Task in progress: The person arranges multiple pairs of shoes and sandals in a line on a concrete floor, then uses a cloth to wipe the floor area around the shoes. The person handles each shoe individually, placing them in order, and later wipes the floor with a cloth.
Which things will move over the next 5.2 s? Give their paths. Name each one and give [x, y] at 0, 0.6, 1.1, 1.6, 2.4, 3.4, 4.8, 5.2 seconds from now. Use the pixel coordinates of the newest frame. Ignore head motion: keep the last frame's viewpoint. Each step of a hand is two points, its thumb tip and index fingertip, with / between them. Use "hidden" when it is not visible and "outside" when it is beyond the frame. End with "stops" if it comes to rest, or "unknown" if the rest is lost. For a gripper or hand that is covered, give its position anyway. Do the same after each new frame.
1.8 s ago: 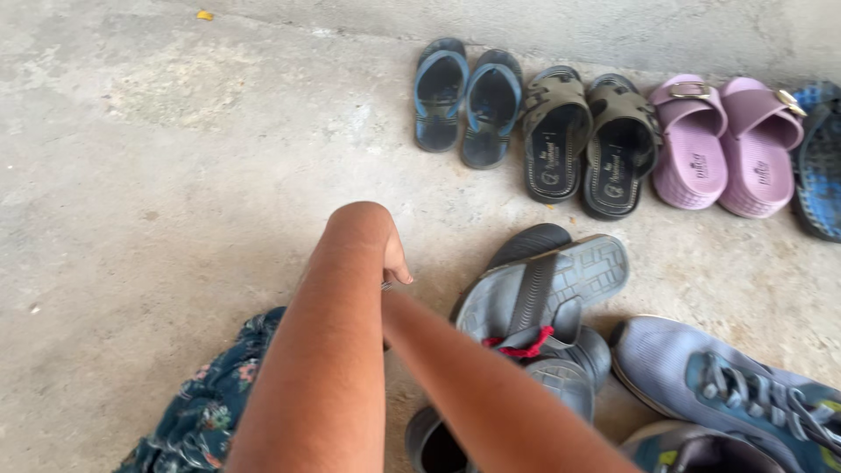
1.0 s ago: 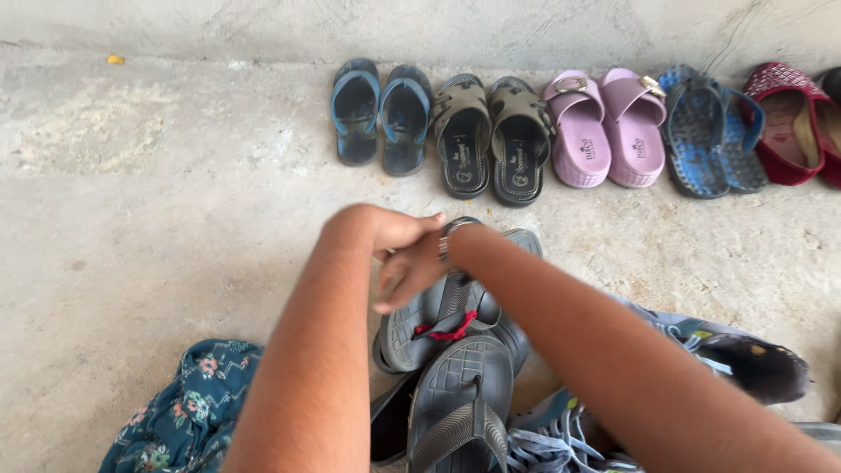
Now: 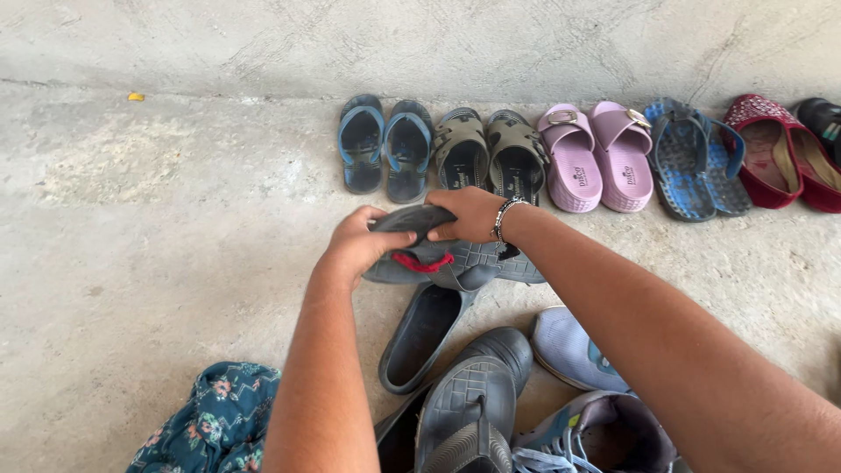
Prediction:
grey flip-flop with red tie: [449, 256] [357, 214] [286, 188] [296, 154] stops
plain grey flip-flop: [467, 423] [467, 423] [467, 423] [467, 423] [467, 423] [467, 423] [457, 464] [402, 350]
left hand: [414, 241]/[393, 221] [363, 220]/[346, 215] [284, 213]/[264, 211] [287, 199]/[277, 189] [298, 225]/[304, 197] [470, 456]/[420, 363] [457, 440]/[426, 377] [376, 298]/[362, 286]
right hand: [432, 239]/[432, 213] [364, 159]/[400, 169] [287, 204]/[303, 219] [289, 195]/[303, 177] [328, 218]/[314, 198] [480, 434]/[429, 353] [471, 395]/[456, 360] [416, 288]/[422, 269]

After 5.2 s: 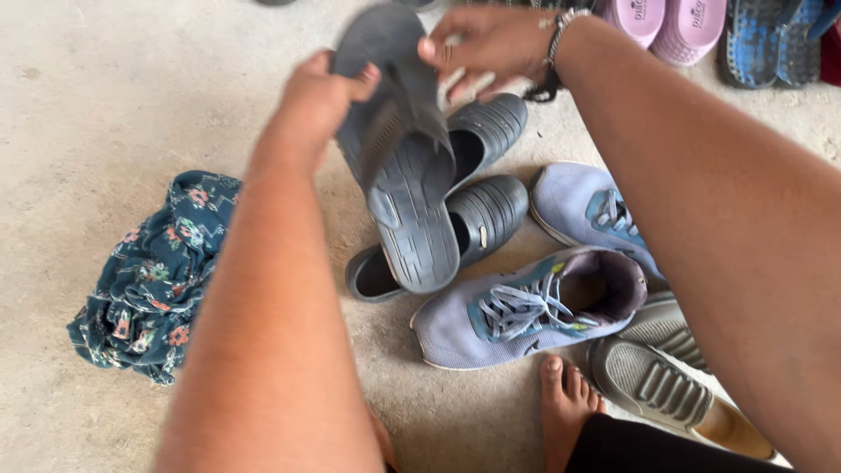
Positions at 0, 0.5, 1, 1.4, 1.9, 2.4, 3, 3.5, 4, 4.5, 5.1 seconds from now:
plain grey flip-flop: [398, 151] [272, 37] outside outside outside outside outside outside outside stops
dark grey ribbed slip-on shoe: [473, 138] [473, 138] [473, 138] [473, 138] [473, 138] [473, 138] [473, 138] [473, 138] [473, 138] [473, 138] [469, 180]
left hand: [379, 69]/[364, 62] outside [203, 18]/[204, 27] [178, 2]/[181, 17] outside outside outside outside [339, 11]/outside [473, 119]/[484, 59] [437, 189]/[442, 152]
right hand: [425, 57]/[432, 55] [307, 85]/[310, 82] outside outside outside [225, 14]/outside outside [251, 2]/outside [364, 16]/outside [497, 133]/[492, 75] [477, 162]/[498, 92]

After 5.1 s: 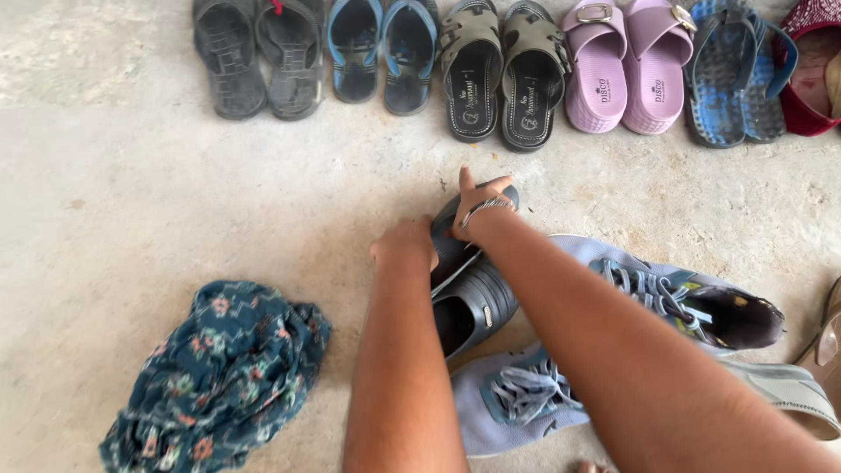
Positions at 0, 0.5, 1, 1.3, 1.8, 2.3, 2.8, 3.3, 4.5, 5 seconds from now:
dark grey ribbed slip-on shoe: [453, 243] [415, 171] [398, 170] [365, 167] [320, 179] [276, 191] [200, 108] [112, 113] [241, 126] [254, 137]
left hand: [424, 258]/[425, 225] [403, 194]/[382, 175] [424, 220]/[414, 198] [393, 217]/[381, 215] unknown
right hand: [455, 232]/[466, 171] [435, 170]/[438, 102] [430, 216]/[438, 179] [404, 209]/[405, 195] unknown

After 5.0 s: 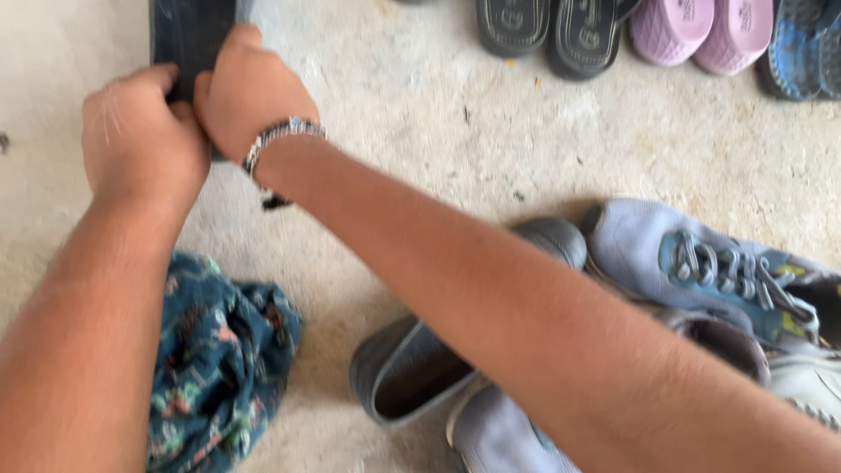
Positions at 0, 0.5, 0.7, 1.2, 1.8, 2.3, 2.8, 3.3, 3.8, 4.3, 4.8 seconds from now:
dark grey ribbed slip-on shoe: [195, 39] [206, 42] [231, 44] outside outside outside outside stops
dark grey slip-on shoe with metal tag: [434, 355] [434, 355] [434, 355] [434, 355] [434, 355] [434, 355] [434, 355] [434, 355] [434, 355] [434, 355] [484, 313]
left hand: [173, 109]/[170, 73] [213, 127]/[203, 105] [248, 154]/[244, 128] [219, 120]/[209, 79] [17, 51]/outside outside outside [271, 88]/[257, 40] [461, 323]/[431, 282] [496, 358]/[442, 288] [446, 327]/[437, 288]
right hand: [209, 74]/[245, 60] [234, 100]/[276, 78] [276, 123]/[311, 96] [243, 100]/[274, 42] [60, 74]/outside outside [148, 14]/outside [281, 110]/[273, 65] [491, 334]/[460, 259] [522, 369]/[453, 292] [524, 278]/[502, 274]

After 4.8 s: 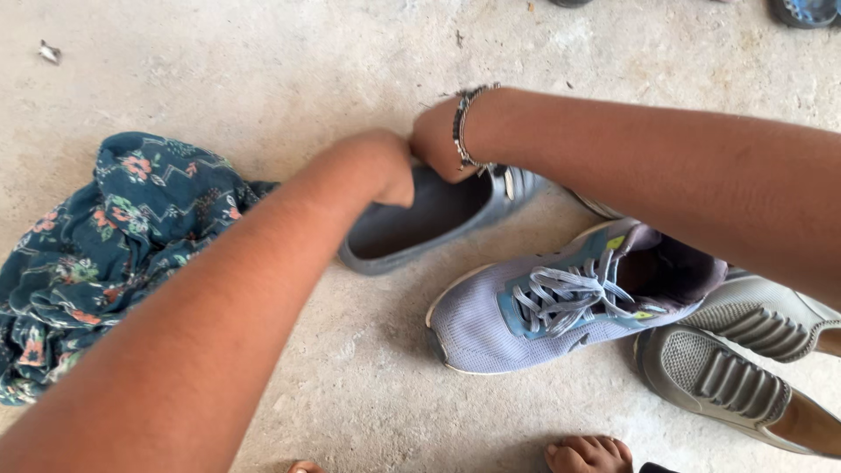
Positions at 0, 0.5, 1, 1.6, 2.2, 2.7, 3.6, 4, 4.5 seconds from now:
dark grey slip-on shoe with metal tag: [440, 210] [356, 75] outside outside outside outside outside stops
left hand: [397, 199]/[396, 178] [314, 111]/[312, 108] [111, 17]/[90, 2] [26, 25]/outside outside outside outside outside [142, 32]/outside
right hand: [463, 160]/[450, 166] [351, 53]/outside [123, 34]/outside outside outside outside outside outside [166, 29]/outside

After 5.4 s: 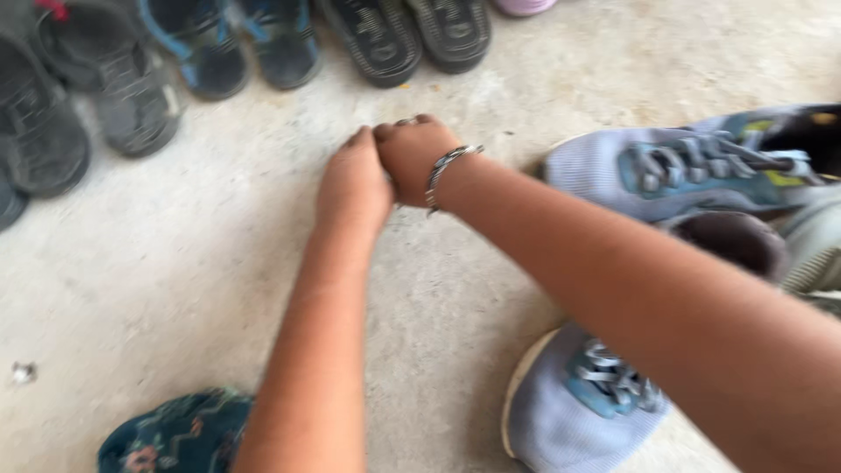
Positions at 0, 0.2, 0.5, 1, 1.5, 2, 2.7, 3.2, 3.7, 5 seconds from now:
lavender-blue lace-up sneaker: [703, 164] [703, 164] [703, 164] [754, 141] [714, 164] [725, 101] [687, 81] [717, 93] [657, 112] outside
left hand: [372, 158]/[371, 136] [465, 131]/[462, 123] [594, 130]/[577, 112] [764, 201]/[677, 106] [710, 187]/[697, 111] [698, 90]/[678, 54] [687, 115]/[601, 78] [652, 116]/[644, 50] [600, 126]/[548, 70] outside
right hand: [388, 186]/[376, 148] [470, 163]/[456, 119] [591, 150]/[571, 128] [753, 191]/[680, 108] [752, 195]/[679, 115] unknown

